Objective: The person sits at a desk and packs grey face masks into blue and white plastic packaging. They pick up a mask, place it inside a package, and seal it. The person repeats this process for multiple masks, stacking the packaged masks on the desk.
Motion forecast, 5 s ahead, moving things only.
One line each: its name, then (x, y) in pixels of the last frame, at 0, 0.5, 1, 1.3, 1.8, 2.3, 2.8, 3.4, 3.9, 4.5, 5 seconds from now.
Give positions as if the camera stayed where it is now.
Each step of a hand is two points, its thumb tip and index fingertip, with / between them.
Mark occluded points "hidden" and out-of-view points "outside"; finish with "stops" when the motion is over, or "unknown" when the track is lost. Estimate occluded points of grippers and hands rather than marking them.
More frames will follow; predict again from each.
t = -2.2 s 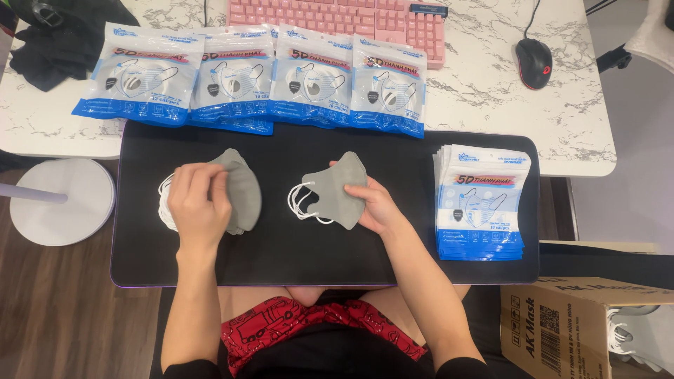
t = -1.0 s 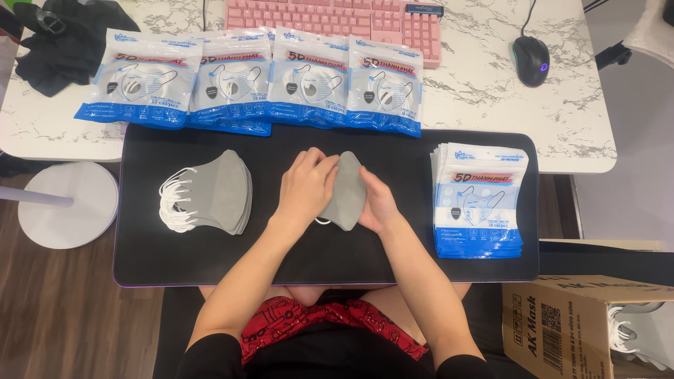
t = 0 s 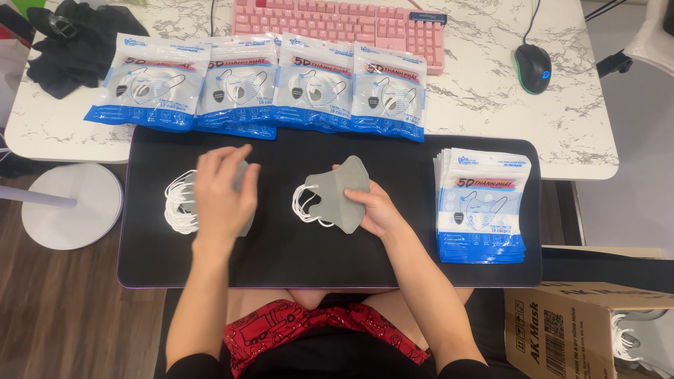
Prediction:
bunch of grey face masks: (339, 195) (341, 194) (340, 195) (340, 195) (339, 196) (339, 195) (354, 173) (350, 198) (340, 196) stops
grey face mask: (236, 196) (236, 196) (236, 196) (236, 191) (236, 192) (242, 194) (337, 208) (351, 198) (339, 195) stops
left hand: (252, 164)/(251, 149) (223, 170)/(226, 159) (226, 169)/(224, 158) (227, 169)/(224, 161) (227, 169)/(225, 167) (229, 173)/(225, 178) (337, 183)/(333, 166) (350, 171)/(348, 162) outside/(444, 374) (372, 363)/(372, 372) (241, 162)/(241, 144)

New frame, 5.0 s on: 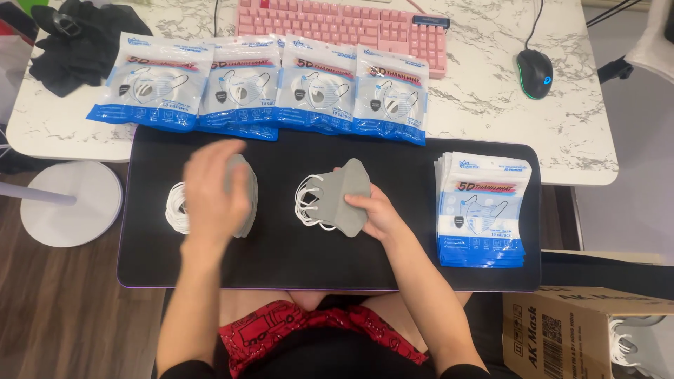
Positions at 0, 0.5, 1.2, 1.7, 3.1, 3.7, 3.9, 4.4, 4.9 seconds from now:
bunch of grey face masks: (341, 198) (342, 199) (342, 200) (355, 178) (341, 199) (342, 198) (342, 197) (341, 198) (355, 177)
grey face mask: (240, 196) (240, 196) (229, 202) (339, 214) (343, 202) (343, 199) (344, 198) (344, 199) hidden
grey face mask: hidden hidden hidden (233, 195) (233, 195) (233, 195) (233, 195) (236, 196) (335, 209)
left hand: (242, 163)/(242, 145) (228, 171)/(219, 162) (210, 171)/(206, 178) (333, 185)/(332, 168) (256, 173)/(257, 165) (236, 180)/(220, 162) (235, 180)/(218, 163) (221, 181)/(214, 189) (320, 194)/(317, 173)

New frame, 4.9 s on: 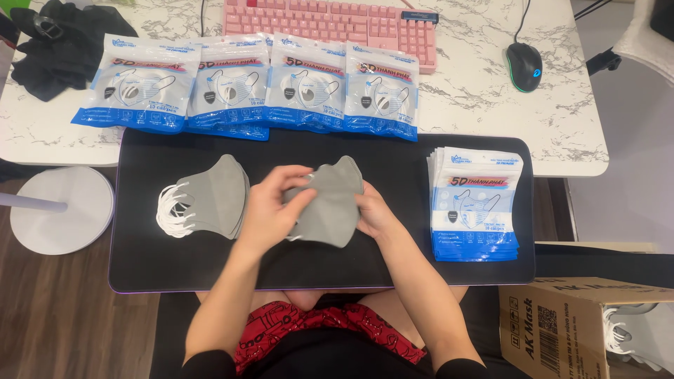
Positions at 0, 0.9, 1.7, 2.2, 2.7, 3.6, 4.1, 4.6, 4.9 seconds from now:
bunch of grey face masks: (348, 175) (341, 198) stops
grey face mask: (326, 207) (341, 198) stops
left hand: (312, 193)/(308, 172) (329, 179)/(329, 172) (219, 176)/(215, 165) (220, 178)/(212, 164) (216, 178)/(211, 165) (217, 178)/(211, 166) (217, 179)/(212, 165) (217, 179)/(211, 166) (212, 178)/(210, 181)

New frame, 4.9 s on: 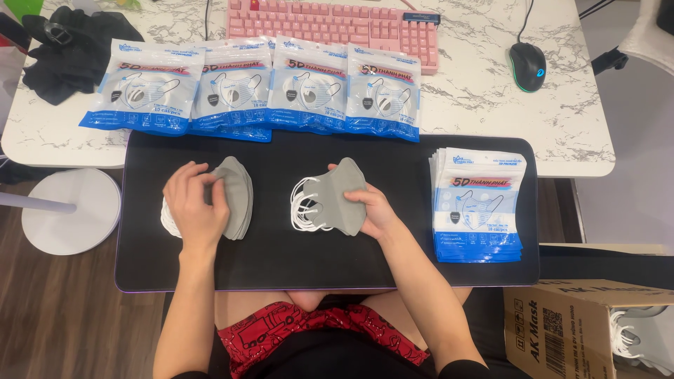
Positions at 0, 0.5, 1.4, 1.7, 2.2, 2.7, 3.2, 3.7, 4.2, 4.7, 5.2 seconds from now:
grey face mask: (231, 197) (293, 207) (349, 197) (348, 198) (348, 200) (342, 199) (339, 198) (336, 198) (338, 198) (340, 198) hidden
grey face mask: hidden (223, 197) (223, 197) (223, 197) (223, 197) (223, 197) (223, 197) (223, 197) (230, 196) (249, 198) (346, 197)
left hand: (216, 179)/(214, 181) (271, 192)/(273, 184) (338, 177)/(339, 160) (365, 181)/(362, 167) (357, 179)/(359, 171) (307, 174)/(318, 146) (231, 185)/(230, 164) (221, 186)/(222, 165) (221, 185)/(214, 178) (225, 183)/(224, 186) (334, 181)/(336, 174)
right hand: (340, 195)/(331, 171) (340, 188)/(333, 172) (338, 198)/(335, 181) (338, 198)/(335, 186) (338, 198)/(336, 190) (338, 193)/(336, 180) (342, 193)/(336, 181) (341, 194)/(335, 180) (341, 193)/(335, 180) (340, 192)/(335, 180) (350, 190)/(343, 188)

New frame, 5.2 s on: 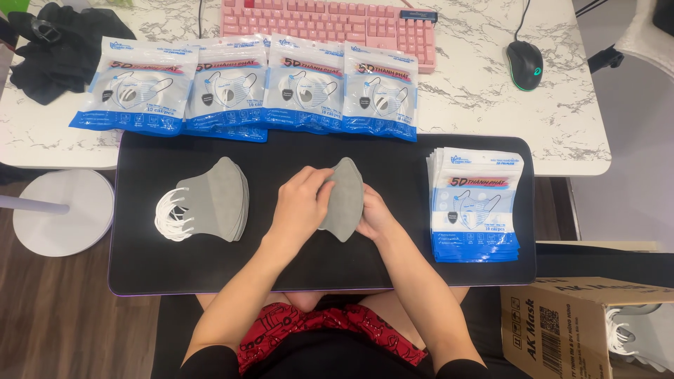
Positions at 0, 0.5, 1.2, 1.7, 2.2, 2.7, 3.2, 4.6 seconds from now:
left hand: (330, 181)/(331, 173) (340, 211)/(331, 169) (322, 233)/(330, 182) (321, 230)/(332, 181) (322, 235)/(326, 179) (226, 176)/(221, 158) (222, 178)/(209, 163) (200, 173)/(200, 174)

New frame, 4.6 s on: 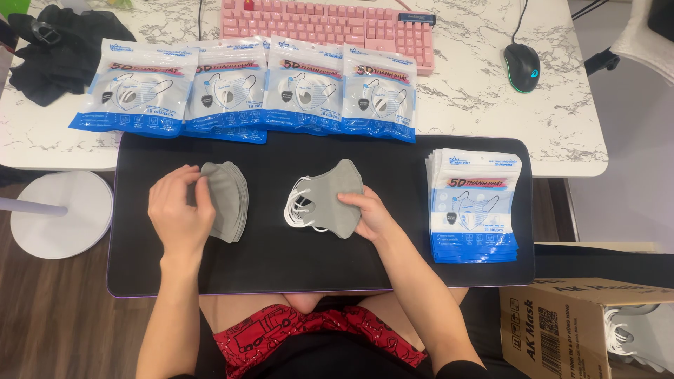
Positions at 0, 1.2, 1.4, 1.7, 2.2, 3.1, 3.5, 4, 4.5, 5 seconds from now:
grey face mask: (221, 200) (343, 204) (348, 203) (351, 201) (347, 203) (344, 202) (345, 202) (341, 207) (344, 205) (336, 202)
left hand: (200, 175)/(200, 176) (334, 177)/(334, 171) (337, 176)/(335, 173) (338, 172)/(335, 169) (341, 176)/(343, 158) (349, 197)/(349, 171) (350, 199)/(355, 173) (349, 201)/(353, 176) (345, 200)/(358, 175) (434, 219)/(441, 198)
right hand: (336, 194)/(331, 183) (339, 196)/(334, 187) (342, 190)/(335, 187) (359, 167)/(337, 173) (327, 205)/(328, 189) (329, 204)/(324, 193) (325, 214)/(315, 196) (329, 209)/(316, 195) (328, 207)/(322, 197) (330, 201)/(327, 194)

